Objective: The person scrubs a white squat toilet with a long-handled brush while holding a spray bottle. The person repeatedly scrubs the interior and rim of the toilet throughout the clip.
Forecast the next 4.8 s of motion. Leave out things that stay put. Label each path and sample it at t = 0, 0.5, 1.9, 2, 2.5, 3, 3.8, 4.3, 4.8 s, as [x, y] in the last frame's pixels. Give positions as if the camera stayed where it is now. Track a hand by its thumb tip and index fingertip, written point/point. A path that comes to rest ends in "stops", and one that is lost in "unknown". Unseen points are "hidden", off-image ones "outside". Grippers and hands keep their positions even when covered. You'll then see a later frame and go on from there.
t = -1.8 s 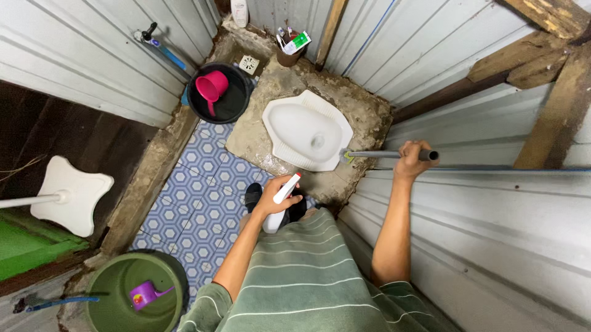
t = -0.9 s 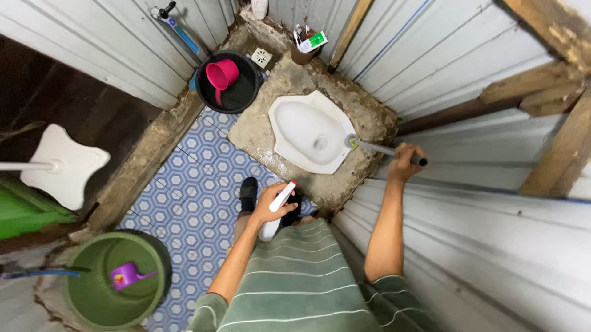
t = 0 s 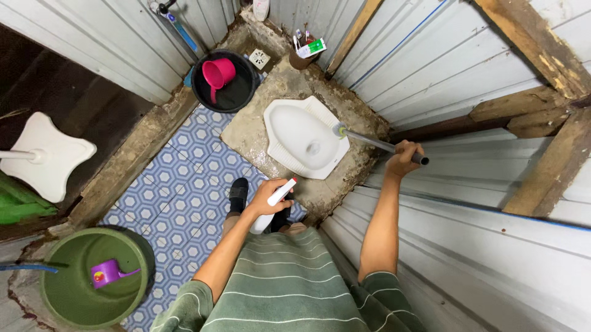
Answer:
long-handled grey toilet brush: [379, 145] [372, 134] [355, 114] [346, 111] [368, 121] [361, 121] [359, 121] [369, 144] [379, 171]
white spray bottle with red nozzle: [272, 205] [270, 202] [270, 200] [269, 201] [265, 202] [260, 203] [257, 202] [269, 197] [267, 198]
left hand: [292, 203]/[290, 192] [290, 200]/[289, 189] [290, 198]/[287, 187] [288, 198]/[287, 186] [285, 198]/[282, 187] [280, 199]/[276, 188] [278, 196]/[274, 185] [290, 196]/[287, 185] [289, 199]/[288, 187]
right hand: [413, 143]/[406, 155] [399, 130]/[398, 142] [385, 112]/[386, 120] [380, 108]/[381, 117] [398, 110]/[396, 123] [387, 111]/[384, 125] [389, 115]/[387, 124] [393, 139]/[389, 150] [408, 169]/[400, 180]

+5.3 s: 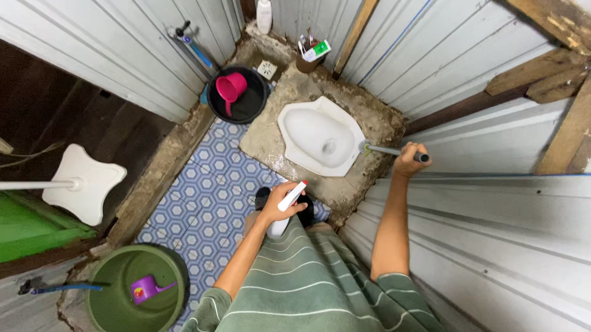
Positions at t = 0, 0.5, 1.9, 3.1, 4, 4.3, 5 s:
long-handled grey toilet brush: [392, 152] [386, 157] [379, 180] [397, 160] [336, 162] [330, 164] [301, 167]
white spray bottle with red nozzle: [284, 208] [283, 215] [273, 209] [307, 205] [250, 205] [244, 202] [223, 200]
left hand: [306, 207]/[302, 195] [304, 213]/[301, 202] [294, 209]/[292, 198] [329, 202]/[321, 194] [272, 192]/[260, 187] [263, 192]/[255, 185] [242, 195]/[236, 187]
right hand: [414, 146]/[411, 158] [409, 149]/[408, 161] [405, 180]/[400, 191] [422, 150]/[424, 161] [356, 158]/[356, 169] [352, 165]/[352, 175] [317, 184]/[317, 192]

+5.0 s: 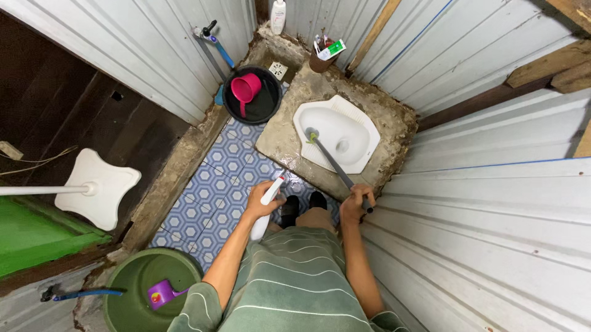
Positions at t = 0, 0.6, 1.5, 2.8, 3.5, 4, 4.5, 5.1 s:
long-handled grey toilet brush: [339, 172] [317, 159] [336, 154] [346, 147] [349, 146] [343, 143] [350, 148] [348, 155]
white spray bottle with red nozzle: [266, 207] [261, 205] [277, 206] [303, 204] [297, 206] [297, 205] [299, 211] [297, 207]
left hand: [284, 202]/[277, 194] [283, 195]/[272, 187] [298, 194]/[287, 188] [318, 181]/[308, 185] [313, 187]/[304, 181] [313, 189]/[305, 186] [319, 196]/[308, 193] [316, 190]/[306, 190]
right hand: [356, 188]/[357, 196] [315, 179]/[322, 185] [340, 163]/[349, 172] [349, 160]/[360, 164] [353, 159]/[365, 163] [351, 156]/[363, 160] [360, 158]/[371, 163] [358, 168]/[370, 173]

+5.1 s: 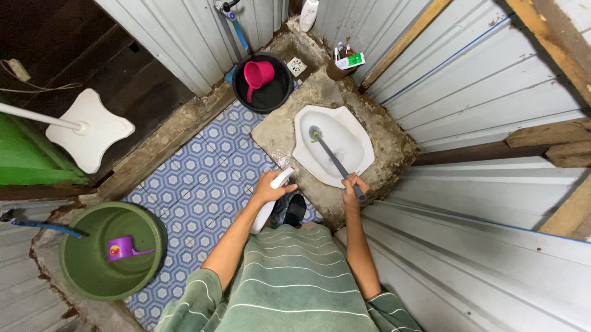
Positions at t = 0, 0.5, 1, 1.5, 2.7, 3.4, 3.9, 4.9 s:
long-handled grey toilet brush: [338, 164] [340, 173] [336, 172] [323, 160] [318, 155] [314, 158] [327, 158] [351, 169]
white spray bottle with red nozzle: [272, 197] [269, 197] [259, 193] [241, 184] [235, 178] [238, 171] [243, 174] [273, 181]
left hand: [296, 188]/[286, 184] [295, 193]/[284, 187] [284, 192]/[278, 184] [264, 185]/[260, 175] [258, 178]/[255, 169] [262, 173]/[259, 163] [265, 179]/[264, 168] [295, 187]/[293, 174]
right hand: [343, 180]/[353, 188] [349, 192]/[356, 202] [344, 195]/[345, 204] [325, 179]/[325, 187] [317, 174]/[320, 185] [309, 170]/[315, 180] [323, 173]/[328, 184] [352, 181]/[354, 192]

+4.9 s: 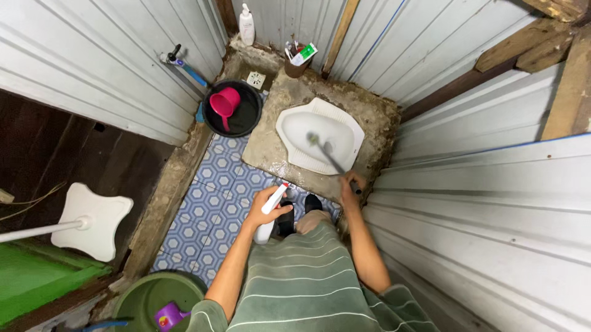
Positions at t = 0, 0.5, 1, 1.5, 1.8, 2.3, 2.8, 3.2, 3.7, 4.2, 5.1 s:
long-handled grey toilet brush: [335, 165] [345, 168] [354, 166] [364, 168] [356, 162] [359, 158] [354, 158] [357, 159] [354, 157] [364, 161] [357, 167]
white spray bottle with red nozzle: [269, 213] [287, 216] [300, 217] [304, 221] stops
left hand: [291, 209]/[284, 198] [307, 209]/[299, 200] [319, 206]/[311, 198] [322, 211]/[314, 203] [321, 212]/[312, 206] [319, 213]/[309, 206] [323, 213]/[315, 205] stops
right hand: [342, 176]/[348, 185] [351, 177]/[360, 183] [357, 176]/[366, 182] [368, 176]/[376, 182] [358, 166]/[365, 171] [363, 155]/[369, 162] [361, 150]/[369, 157] [367, 150]/[372, 156] [357, 159]/[365, 164] [371, 157]/[379, 164] [360, 167]/[366, 173]

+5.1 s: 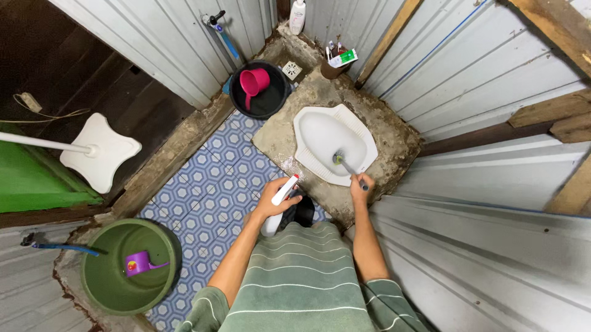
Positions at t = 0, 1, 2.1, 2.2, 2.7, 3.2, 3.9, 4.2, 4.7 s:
long-handled grey toilet brush: [351, 172] [358, 174] [289, 149] [291, 148] [290, 143] [294, 138] [291, 133] [271, 129] [255, 123]
white spray bottle with red nozzle: [278, 205] [274, 205] [200, 160] [198, 162] [198, 159] [224, 137] [215, 113] [196, 99] [195, 88]
left hand: [300, 198]/[294, 189] [295, 199]/[290, 190] [220, 164]/[221, 152] [219, 166]/[220, 154] [217, 166]/[219, 155] [243, 142]/[244, 132] [233, 122]/[236, 113] [211, 110]/[216, 102] [213, 100]/[215, 89]
right hand: [353, 173]/[357, 180] [368, 176]/[372, 185] [287, 163]/[289, 173] [287, 164]/[288, 174] [288, 163]/[288, 175] [283, 154]/[287, 163] [289, 154]/[288, 165] [260, 148]/[256, 157] [239, 137]/[235, 145]

